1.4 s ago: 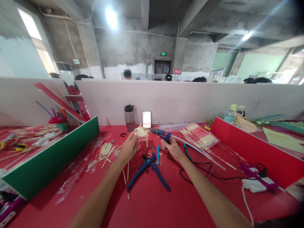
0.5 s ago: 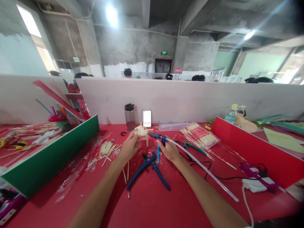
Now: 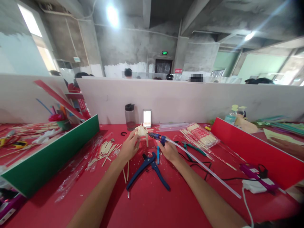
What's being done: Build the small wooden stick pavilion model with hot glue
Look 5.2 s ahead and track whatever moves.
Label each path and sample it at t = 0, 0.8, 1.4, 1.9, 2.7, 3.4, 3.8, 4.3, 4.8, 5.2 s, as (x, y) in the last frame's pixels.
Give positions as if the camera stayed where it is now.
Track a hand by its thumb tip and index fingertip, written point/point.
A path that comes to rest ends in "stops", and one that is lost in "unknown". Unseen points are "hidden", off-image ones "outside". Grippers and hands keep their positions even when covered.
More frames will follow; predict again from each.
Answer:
blue hot glue gun: (160, 139) (160, 140) (160, 140) (160, 140) (161, 140) (160, 141) (167, 134) (169, 130) (164, 132) (162, 136)
left hand: (138, 141)/(140, 141) (139, 141)/(141, 140) (139, 140)/(141, 140) (139, 141)/(141, 140) (139, 140)/(141, 140) (139, 140)/(141, 140) (137, 139)/(139, 140) (136, 139)/(137, 140) (135, 137)/(136, 139) (133, 135)/(134, 135)
right hand: (158, 141)/(158, 142) (158, 142)/(160, 143) (157, 142)/(159, 144) (158, 142)/(160, 143) (159, 142)/(160, 144) (158, 144)/(159, 146) (169, 139)/(167, 143) (169, 140)/(170, 138) (164, 138)/(167, 137) (163, 139)/(167, 133)

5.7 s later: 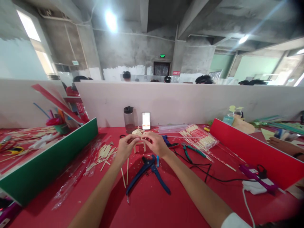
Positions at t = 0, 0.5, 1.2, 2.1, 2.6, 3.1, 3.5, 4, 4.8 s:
left hand: (139, 138)/(139, 139) (141, 140)/(141, 141) (139, 138)/(138, 139) (137, 140)/(137, 131) stops
right hand: (142, 141)/(140, 139) (144, 142)/(142, 141) (146, 142)/(145, 143) (146, 139)/(146, 140) (146, 139)/(145, 138) stops

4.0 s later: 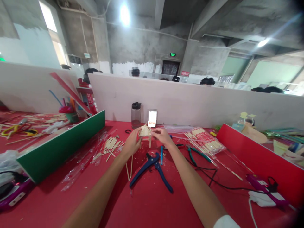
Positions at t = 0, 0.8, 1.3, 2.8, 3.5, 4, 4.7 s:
left hand: (142, 136)/(143, 128) (142, 136)/(143, 128) (143, 136)/(142, 128) (138, 131)/(140, 130) (143, 136)/(143, 125) stops
right hand: (151, 132)/(151, 134) (151, 133)/(151, 134) (150, 134)/(151, 134) (148, 139)/(148, 131) (151, 140)/(149, 126) (152, 137)/(150, 127) (151, 142)/(150, 128)

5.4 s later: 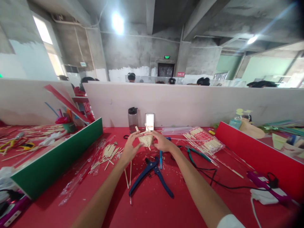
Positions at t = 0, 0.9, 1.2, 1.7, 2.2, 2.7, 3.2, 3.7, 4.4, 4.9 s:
long wooden stick: (131, 170) (131, 170) (131, 170) (131, 170) (130, 167) (130, 145) (129, 143) (142, 150) (141, 148) (138, 146)
left hand: (143, 142)/(143, 136) (141, 140)/(142, 133) (140, 139)/(140, 133) (134, 137)/(133, 135) (132, 155)/(131, 155) (130, 143)/(129, 142) (131, 142)/(131, 144) (146, 141)/(148, 144) (145, 140)/(146, 143) (142, 140)/(143, 143)
right hand: (153, 144)/(144, 134) (150, 142)/(146, 130) (148, 145)/(145, 132) (147, 141)/(146, 131) (148, 138)/(149, 130) (149, 138)/(149, 130) (149, 138)/(149, 130) (148, 138)/(149, 129) (146, 139)/(148, 131) (143, 139)/(148, 132)

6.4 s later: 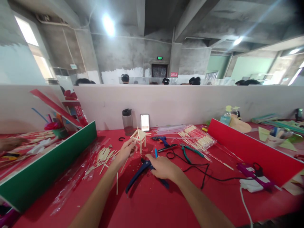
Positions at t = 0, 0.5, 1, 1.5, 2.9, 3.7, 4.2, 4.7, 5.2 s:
large blue-handled cutter: (147, 165) (149, 148) (147, 153) (152, 145) (152, 145) (150, 144) stops
long wooden stick: (129, 154) (135, 155) (133, 154) (131, 153) (141, 144) (141, 148) (139, 151) (138, 153) (138, 154)
left hand: (137, 142)/(138, 144) (141, 142)/(142, 145) (145, 144)/(145, 147) (136, 138)/(137, 142) (144, 143)/(147, 144) (144, 144)/(146, 147) (143, 144)/(145, 148) (143, 144)/(145, 141) (142, 145)/(144, 136)
right hand: (153, 169)/(146, 157) (153, 150)/(150, 148) (143, 159)/(145, 155) (153, 149)/(153, 146) (151, 152)/(151, 144) (154, 153)/(154, 149) stops

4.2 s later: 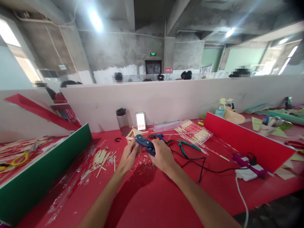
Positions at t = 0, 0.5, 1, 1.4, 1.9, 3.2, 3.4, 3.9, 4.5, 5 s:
long wooden stick: (136, 150) (134, 153) (134, 154) (134, 155) (133, 163) (135, 169) (135, 168) (133, 166) (134, 163) (136, 163)
left hand: (139, 144)/(141, 147) (139, 144)/(141, 140) (138, 144)/(140, 135) (138, 144)/(141, 138) (141, 143)/(143, 143) (144, 144)/(145, 143) (144, 143)/(145, 143) (142, 142)/(142, 143) (140, 141)/(141, 142) (140, 142)/(139, 144)
right hand: (151, 153)/(151, 146) (149, 153)/(149, 145) (149, 153)/(150, 145) (150, 153)/(150, 145) (150, 152)/(152, 147) (147, 151)/(153, 151) (147, 151)/(153, 152) (148, 150)/(149, 150) (147, 148)/(150, 146) (146, 147)/(150, 150)

